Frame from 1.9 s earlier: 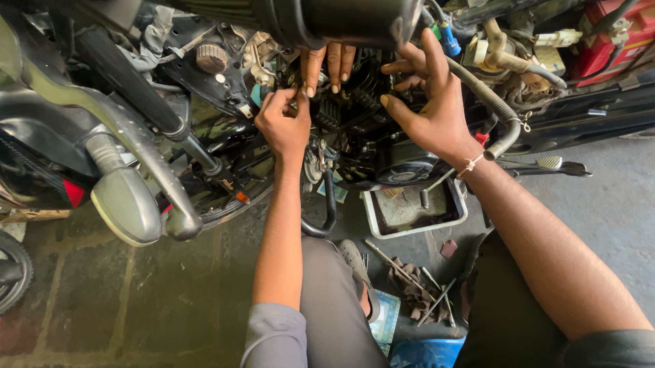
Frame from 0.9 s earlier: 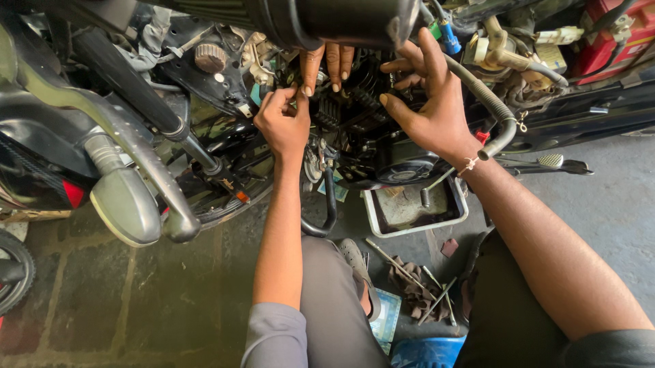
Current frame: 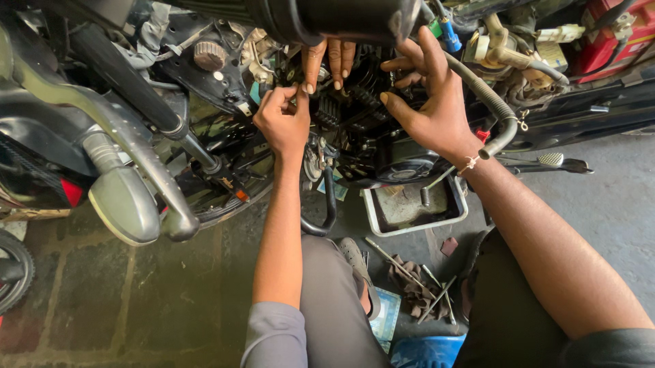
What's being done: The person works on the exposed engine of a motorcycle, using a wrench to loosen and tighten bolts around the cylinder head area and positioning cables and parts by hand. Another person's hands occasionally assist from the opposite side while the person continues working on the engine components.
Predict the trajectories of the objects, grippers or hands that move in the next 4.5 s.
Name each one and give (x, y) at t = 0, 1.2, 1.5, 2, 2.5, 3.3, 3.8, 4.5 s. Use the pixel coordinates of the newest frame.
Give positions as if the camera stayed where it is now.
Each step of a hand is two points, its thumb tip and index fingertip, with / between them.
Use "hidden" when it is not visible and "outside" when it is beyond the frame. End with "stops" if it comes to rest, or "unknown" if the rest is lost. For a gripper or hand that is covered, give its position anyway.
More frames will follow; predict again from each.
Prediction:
black finned cylinder head: (334, 92) (334, 92) (334, 92) (334, 92) (334, 82) (343, 79) stops
left hand: (302, 87)/(297, 88) (301, 86)/(297, 90) (303, 88)/(298, 91) (298, 82)/(293, 81) (315, 82)/(294, 82) (305, 85)/(299, 77) (302, 81)/(302, 65) (305, 68)/(315, 69)
right hand: (387, 99)/(426, 29) (387, 101)/(423, 29) (389, 100)/(420, 25) (377, 96)/(430, 22) (345, 50)/(331, 38) (356, 48)/(343, 28) (364, 52)/(356, 34) (343, 62)/(347, 35)

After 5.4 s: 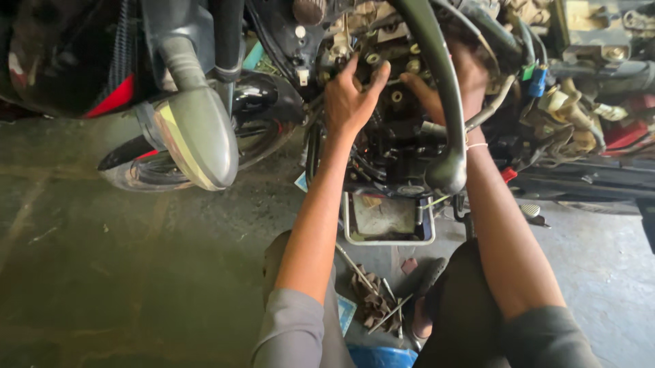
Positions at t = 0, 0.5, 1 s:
right hand: (407, 78)/(437, 40) (401, 76)/(427, 36) (404, 74)/(427, 50)

